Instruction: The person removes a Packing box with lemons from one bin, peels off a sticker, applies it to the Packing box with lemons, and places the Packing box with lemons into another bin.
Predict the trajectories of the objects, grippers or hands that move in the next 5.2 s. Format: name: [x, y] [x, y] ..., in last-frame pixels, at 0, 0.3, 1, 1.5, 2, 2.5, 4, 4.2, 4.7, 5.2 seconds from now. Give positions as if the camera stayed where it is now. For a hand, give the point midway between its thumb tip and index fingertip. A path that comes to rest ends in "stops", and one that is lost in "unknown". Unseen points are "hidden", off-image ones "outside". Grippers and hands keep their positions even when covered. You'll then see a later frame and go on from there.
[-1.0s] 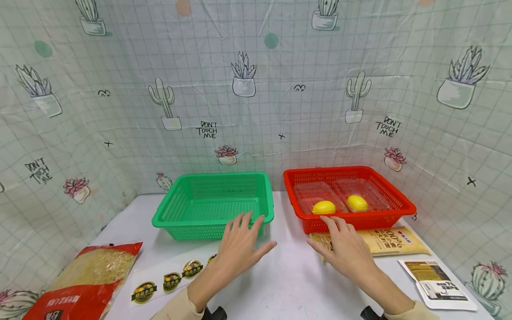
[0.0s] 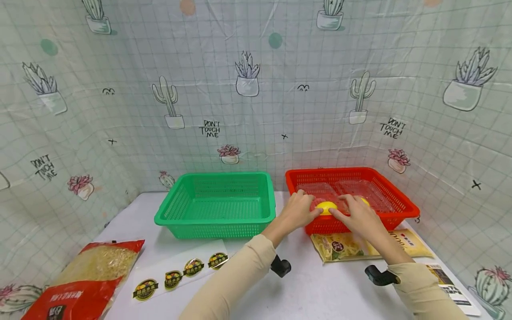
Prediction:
clear plastic box with a lemon: [322, 197] [322, 197] [322, 197] [321, 197] [321, 195] [321, 193] [316, 187] [313, 187] [307, 196] [300, 214]
left hand: [319, 206] [326, 208] [328, 200] [326, 201] [328, 204] [329, 200] [301, 173] [295, 175] [286, 185] [277, 202]
right hand: [335, 204] [336, 201] [335, 201] [333, 202] [334, 201] [338, 198] [335, 182] [330, 183] [324, 187] [321, 189]

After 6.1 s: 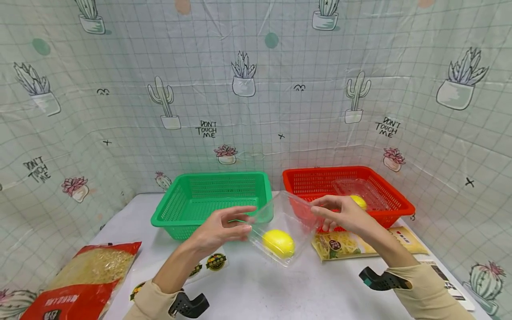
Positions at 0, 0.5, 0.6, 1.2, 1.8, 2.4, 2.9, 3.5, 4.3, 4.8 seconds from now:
clear plastic box with a lemon: [283, 228] [278, 241] [278, 244] [273, 258] [271, 262] stops
left hand: [255, 218] [248, 223] [247, 224] [246, 232] [245, 235] [241, 234] [201, 245] [192, 263] stops
right hand: [313, 208] [308, 222] [307, 226] [300, 246] stops

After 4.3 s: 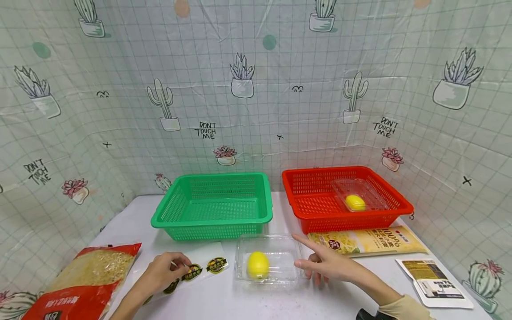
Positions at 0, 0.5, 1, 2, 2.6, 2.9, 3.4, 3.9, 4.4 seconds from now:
black and gold oval sticker: [192, 271] [192, 272] [191, 269] [220, 254] [259, 247] [268, 246] [270, 249] stops
left hand: [194, 266] [194, 264] [193, 260] [223, 244] [260, 239] [267, 238] [271, 241] [267, 244] [267, 245]
right hand: [295, 247] [295, 247] [295, 247] [295, 245] [288, 241] [283, 243] [280, 247] [279, 246] [276, 248]

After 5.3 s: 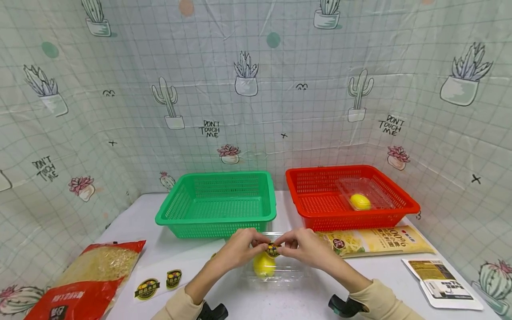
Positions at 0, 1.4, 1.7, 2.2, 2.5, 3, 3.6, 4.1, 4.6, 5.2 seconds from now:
left hand: [271, 244] [268, 239] [270, 240] [269, 237] [271, 236] [271, 236] [270, 238] [272, 241] [272, 239] [265, 232]
right hand: [277, 248] [281, 240] [280, 240] [283, 238] [282, 237] [281, 236] [283, 239] [282, 241] [282, 239] [286, 232]

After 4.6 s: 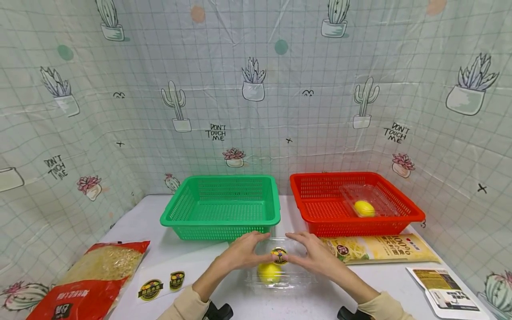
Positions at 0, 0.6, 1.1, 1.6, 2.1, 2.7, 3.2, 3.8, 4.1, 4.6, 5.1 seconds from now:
clear plastic box with a lemon: [279, 265] [279, 265] [279, 265] [279, 266] [280, 267] [285, 254] [280, 240] [266, 225] [260, 218] [257, 203] [254, 195]
black and gold oval sticker: [279, 255] [279, 255] [279, 255] [279, 256] [278, 257] [282, 245] [277, 228] [263, 214] [260, 206] [256, 192] [252, 184]
left hand: [276, 244] [269, 236] [263, 235] [259, 237] [258, 238] [259, 231] [257, 219] [248, 210] [244, 205] [241, 196] [239, 189]
right hand: [286, 244] [290, 237] [303, 252] [304, 266] [304, 266] [311, 248] [308, 229] [294, 210] [290, 197] [283, 188] [277, 184]

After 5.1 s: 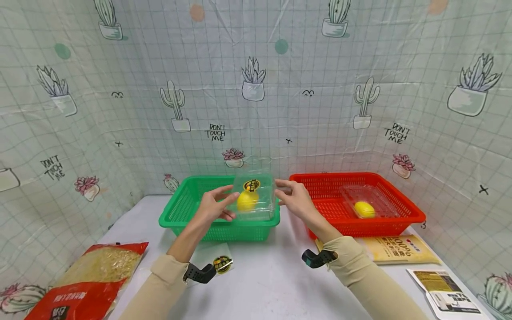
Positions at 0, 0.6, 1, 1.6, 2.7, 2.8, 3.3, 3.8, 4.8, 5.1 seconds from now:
clear plastic box with a lemon: [254, 196] [250, 198] [246, 197] [245, 202] [247, 206] stops
black and gold oval sticker: [251, 185] [248, 187] [244, 189] [243, 197] [246, 203] stops
left hand: [238, 190] [235, 191] [231, 191] [231, 198] [236, 207] [236, 208] [238, 208] [253, 203] [335, 213] [345, 212]
right hand: [277, 185] [272, 187] [259, 191] [249, 206] [253, 212] [254, 212] [259, 208] [287, 209] [363, 205] [369, 204]

